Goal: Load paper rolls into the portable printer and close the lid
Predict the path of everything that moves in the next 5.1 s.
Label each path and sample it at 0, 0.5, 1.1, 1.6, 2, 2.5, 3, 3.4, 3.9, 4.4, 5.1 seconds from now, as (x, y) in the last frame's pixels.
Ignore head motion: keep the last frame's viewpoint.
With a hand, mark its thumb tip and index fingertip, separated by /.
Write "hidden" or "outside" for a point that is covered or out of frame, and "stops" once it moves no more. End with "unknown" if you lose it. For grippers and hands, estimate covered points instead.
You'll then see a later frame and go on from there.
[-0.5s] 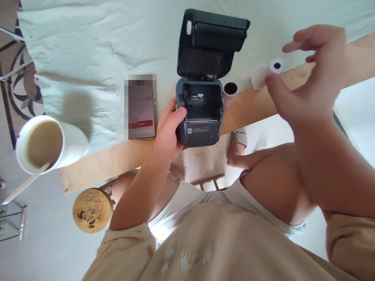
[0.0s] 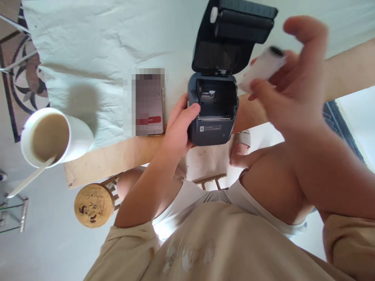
black portable printer: (213, 103) (208, 107) (211, 105) (212, 105) (216, 104) (214, 110) (217, 109) (215, 109) (215, 109) (215, 112) (214, 113)
thin paper roll with wide black core: (264, 68) (220, 89) (210, 96) (212, 102) (214, 121) (211, 134) (214, 133) (212, 130) (211, 130) (220, 140) (206, 137)
left hand: (196, 98)/(202, 97) (194, 98)/(201, 97) (197, 99)/(202, 96) (199, 100)/(202, 98) (213, 112)/(202, 89) (205, 102)/(200, 93) unknown
right hand: (255, 84)/(263, 38) (224, 102)/(210, 75) (224, 101)/(221, 108) (234, 99)/(218, 94) (220, 130)/(223, 133) (211, 116)/(213, 77) (215, 111)/(219, 78) (213, 107)/(217, 78) (212, 107)/(216, 79) (227, 109)/(220, 73) (212, 128)/(215, 84)

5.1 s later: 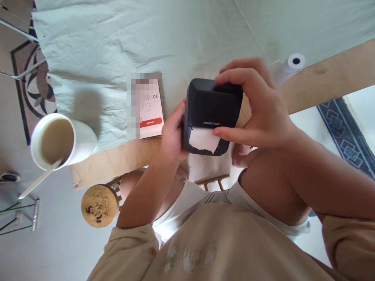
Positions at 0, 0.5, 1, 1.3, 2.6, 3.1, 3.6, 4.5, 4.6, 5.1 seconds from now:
black portable printer: (212, 116) (215, 110) (213, 109) (209, 108) (211, 106) (208, 109) (213, 109) (211, 114) stops
thin paper roll with wide black core: (204, 139) (217, 114) (259, 105) (291, 70) hidden hidden (248, 95) stops
thick paper roll with small core: (289, 68) (289, 68) hidden hidden (269, 77) (207, 107) (214, 116) (214, 133) stops
left hand: (183, 97)/(198, 107) (203, 103)/(208, 99) (196, 101)/(207, 101) (189, 92)/(214, 97) (193, 99)/(204, 100) (192, 100)/(200, 105) (211, 118)/(198, 92) (185, 96)/(202, 102) stops
right hand: (210, 130)/(212, 86) (231, 93)/(230, 93) (249, 101)/(250, 81) (254, 85)/(263, 73) (254, 95)/(257, 28) (220, 103)/(221, 111) (256, 81)/outside (215, 114)/(214, 90) (215, 117)/(214, 91) (218, 116)/(223, 91)

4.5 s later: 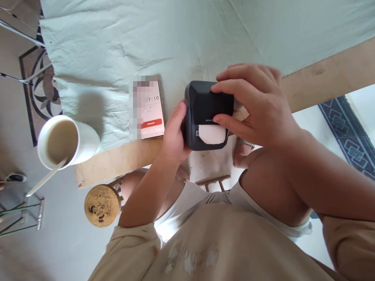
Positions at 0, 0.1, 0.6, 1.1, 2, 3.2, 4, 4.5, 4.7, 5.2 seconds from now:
thin paper roll with wide black core: (245, 95) (245, 95) (245, 95) (245, 95) (245, 95) (226, 98) (211, 117) (208, 134) (209, 134) (213, 134)
thick paper roll with small core: (212, 133) (212, 134) (209, 135) (214, 117) (295, 65) hidden hidden (285, 74) stops
left hand: (184, 98)/(200, 103) (182, 98)/(199, 104) (182, 96)/(201, 103) (199, 106)/(207, 103) (188, 100)/(206, 102) (194, 100)/(203, 103) (205, 120)/(196, 96) (196, 108)/(196, 97) (198, 107)/(198, 98) (183, 97)/(197, 103)
right hand: (212, 115)/(212, 92) (213, 118)/(211, 93) (216, 117)/(220, 92) (219, 109)/(217, 103) (265, 82)/(278, 62) (222, 109)/(216, 98) (254, 78)/(267, 40) (213, 112)/(209, 79) (208, 118)/(207, 82) (218, 119)/(216, 84)

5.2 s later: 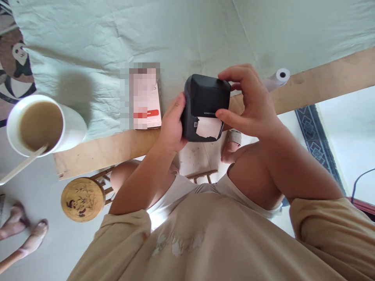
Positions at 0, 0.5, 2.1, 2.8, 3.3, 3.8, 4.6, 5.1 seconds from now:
black portable printer: (206, 108) (207, 106) (206, 100) (208, 102) (209, 103) (208, 104) (208, 107) (211, 112)
thin paper roll with wide black core: (209, 128) (209, 127) (291, 74) (243, 94) stops
thick paper roll with small core: (277, 80) (277, 80) (277, 80) (277, 80) hidden hidden (209, 116) (209, 134)
left hand: (183, 91)/(196, 97) (181, 89)/(198, 95) (191, 91)/(199, 93) (193, 94)/(200, 94) (196, 95)/(202, 93) (196, 96)/(201, 94) (207, 124)/(197, 89) (204, 108)/(204, 99)
right hand: (215, 114)/(216, 81) (216, 115)/(221, 88) (277, 79)/(272, 65) (255, 95)/(268, 68) unknown

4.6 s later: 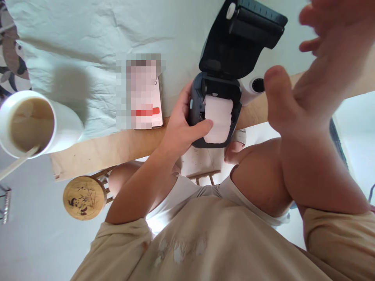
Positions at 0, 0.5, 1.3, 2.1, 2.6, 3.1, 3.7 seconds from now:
black portable printer: (216, 104) (219, 110) (215, 110) (216, 105) (217, 106) (216, 102) (216, 102)
thick paper roll with small core: (218, 115) (217, 136) (216, 131) (222, 107) (246, 106) (269, 85) (294, 62)
left hand: (214, 124)/(203, 84) (212, 106)/(211, 95) (189, 90)/(203, 97) (205, 94)/(212, 94) (205, 96)/(210, 99) (201, 90)/(210, 94) (201, 90)/(210, 92)
right hand: (267, 78)/outside (217, 119)/(222, 82) (221, 127)/(221, 88) (241, 94)/(234, 91) (236, 124)/(242, 106) unknown

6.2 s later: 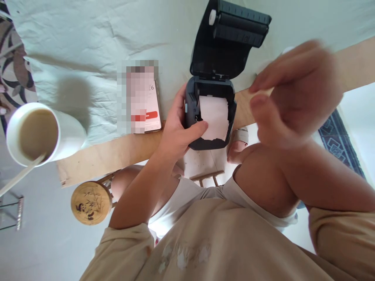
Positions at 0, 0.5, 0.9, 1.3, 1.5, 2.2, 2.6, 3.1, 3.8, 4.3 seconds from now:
black portable printer: (211, 105) (213, 110) (210, 114) (212, 112) (209, 109) (216, 110) (211, 105) stops
thin paper roll with wide black core: (214, 113) (218, 132) (213, 137) (215, 135) (209, 129) (217, 116) (268, 74) (245, 88) (248, 90) hidden
thick paper roll with small core: (288, 58) (288, 58) (288, 58) (288, 58) (288, 58) (288, 58) (288, 58) (288, 58) (293, 48) (237, 86)
left hand: (210, 118)/(199, 87) (218, 118)/(201, 88) (209, 107)/(200, 91) (184, 95)/(199, 86) (181, 94)/(193, 88) (204, 104)/(210, 87) (196, 94)/(203, 88) (195, 91)/(203, 89) (197, 93)/(203, 89) (196, 94)/(200, 86)
right hand: (247, 104)/(244, 95) (239, 90)/(233, 64) (210, 121)/(210, 82) (224, 115)/(218, 80) (216, 124)/(219, 78) (219, 115)/(221, 108) (252, 97)/(258, 68) (237, 103)/(242, 80) (278, 68)/(305, 17) (242, 106)/(227, 58)

